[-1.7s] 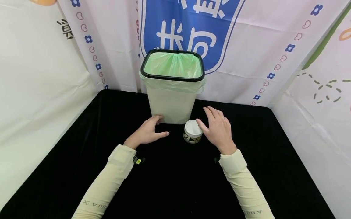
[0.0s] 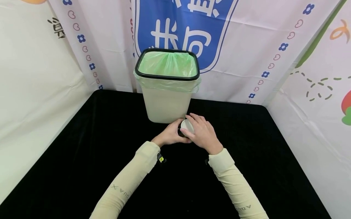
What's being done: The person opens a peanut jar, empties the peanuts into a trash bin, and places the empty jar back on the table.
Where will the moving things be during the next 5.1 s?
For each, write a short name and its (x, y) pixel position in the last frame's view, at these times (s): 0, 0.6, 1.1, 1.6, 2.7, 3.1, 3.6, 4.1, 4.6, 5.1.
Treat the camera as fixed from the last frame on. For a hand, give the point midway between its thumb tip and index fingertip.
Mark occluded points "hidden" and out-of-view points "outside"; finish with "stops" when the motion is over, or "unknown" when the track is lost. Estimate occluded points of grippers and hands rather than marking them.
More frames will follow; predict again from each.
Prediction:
clear plastic peanut jar: (185, 133) (185, 132) (183, 132) (181, 132) (177, 135) (176, 136) (177, 138) (178, 138) (177, 131) (177, 132)
white round jar lid: (189, 127) (187, 127) (186, 127) (183, 126) (177, 130) (177, 132) (177, 134) (178, 133) (177, 126) (178, 128)
left hand: (185, 129) (186, 130) (185, 130) (184, 130) (180, 136) (180, 137) (180, 139) (180, 138) (179, 130) (177, 130)
right hand: (179, 122) (176, 124) (174, 124) (171, 124) (165, 129) (163, 130) (162, 135) (163, 135) (171, 122) (167, 126)

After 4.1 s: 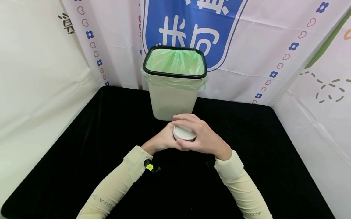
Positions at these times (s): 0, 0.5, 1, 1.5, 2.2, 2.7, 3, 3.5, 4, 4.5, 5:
clear plastic peanut jar: (184, 136) (184, 129) (184, 130) (183, 130) stops
white round jar lid: (185, 131) (184, 124) (185, 126) (184, 126) (185, 127) (185, 128) (185, 125) (185, 125) stops
left hand: (186, 136) (185, 129) (183, 128) (185, 129) stops
right hand: (170, 133) (178, 120) (173, 124) (173, 125) (173, 127) (174, 127) (182, 117) (180, 119) (176, 126) stops

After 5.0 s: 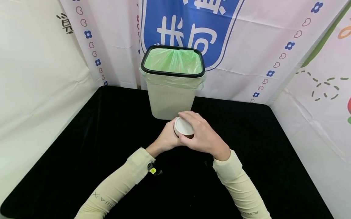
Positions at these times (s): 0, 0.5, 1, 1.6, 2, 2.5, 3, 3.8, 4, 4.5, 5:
right hand: (174, 125) (180, 118) (178, 121) (176, 125) stops

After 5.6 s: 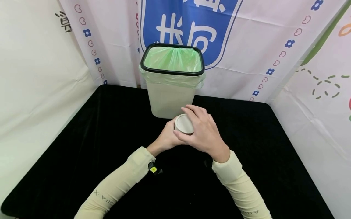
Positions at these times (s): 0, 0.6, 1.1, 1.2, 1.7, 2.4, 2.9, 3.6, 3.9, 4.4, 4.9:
clear plastic peanut jar: (184, 129) (185, 128) (184, 129) (184, 129) (185, 130) (184, 129) (184, 129) (181, 124) (178, 121) (174, 117) (173, 115)
white round jar lid: (185, 123) (186, 124) (185, 124) (185, 124) (186, 125) (187, 123) (192, 120) (206, 113) (206, 113) (202, 120) (198, 128)
left hand: (185, 128) (185, 129) (185, 129) (185, 129) (187, 130) (187, 130) (187, 129) (183, 125) (180, 122) (176, 118) (175, 117)
right hand: (173, 121) (176, 121) (174, 123) (174, 124) (174, 124) (175, 122) (182, 118) (195, 110) (196, 111) (192, 119) (188, 128)

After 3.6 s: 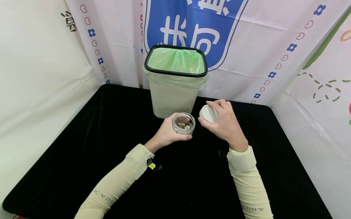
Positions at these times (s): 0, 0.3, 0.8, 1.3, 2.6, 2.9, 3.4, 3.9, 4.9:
clear plastic peanut jar: (183, 125) (180, 121) (177, 117) (176, 116) (174, 116) (173, 115) (171, 112) (159, 104) (138, 86)
white round jar lid: (208, 114) (209, 115) (205, 121) (200, 129) (200, 134) (200, 135) stops
left hand: (185, 126) (182, 122) (179, 119) (178, 117) (176, 117) (175, 116) (174, 114) (161, 105) (142, 85)
right hand: (198, 111) (198, 112) (194, 120) (190, 129) (189, 131) (189, 129) (193, 119) (202, 98) (204, 74)

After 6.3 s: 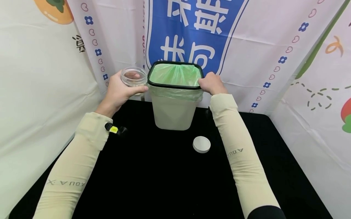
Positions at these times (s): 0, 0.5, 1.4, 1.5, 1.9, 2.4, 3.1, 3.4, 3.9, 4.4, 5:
clear plastic peanut jar: (134, 80) (136, 73) (140, 60) (141, 60) (143, 60) (145, 59) (148, 56) (151, 55) (153, 55) (155, 55) (156, 56)
left hand: (138, 82) (141, 75) (143, 62) (143, 62) (144, 62) (145, 58) (147, 57) (149, 57) (150, 57) stops

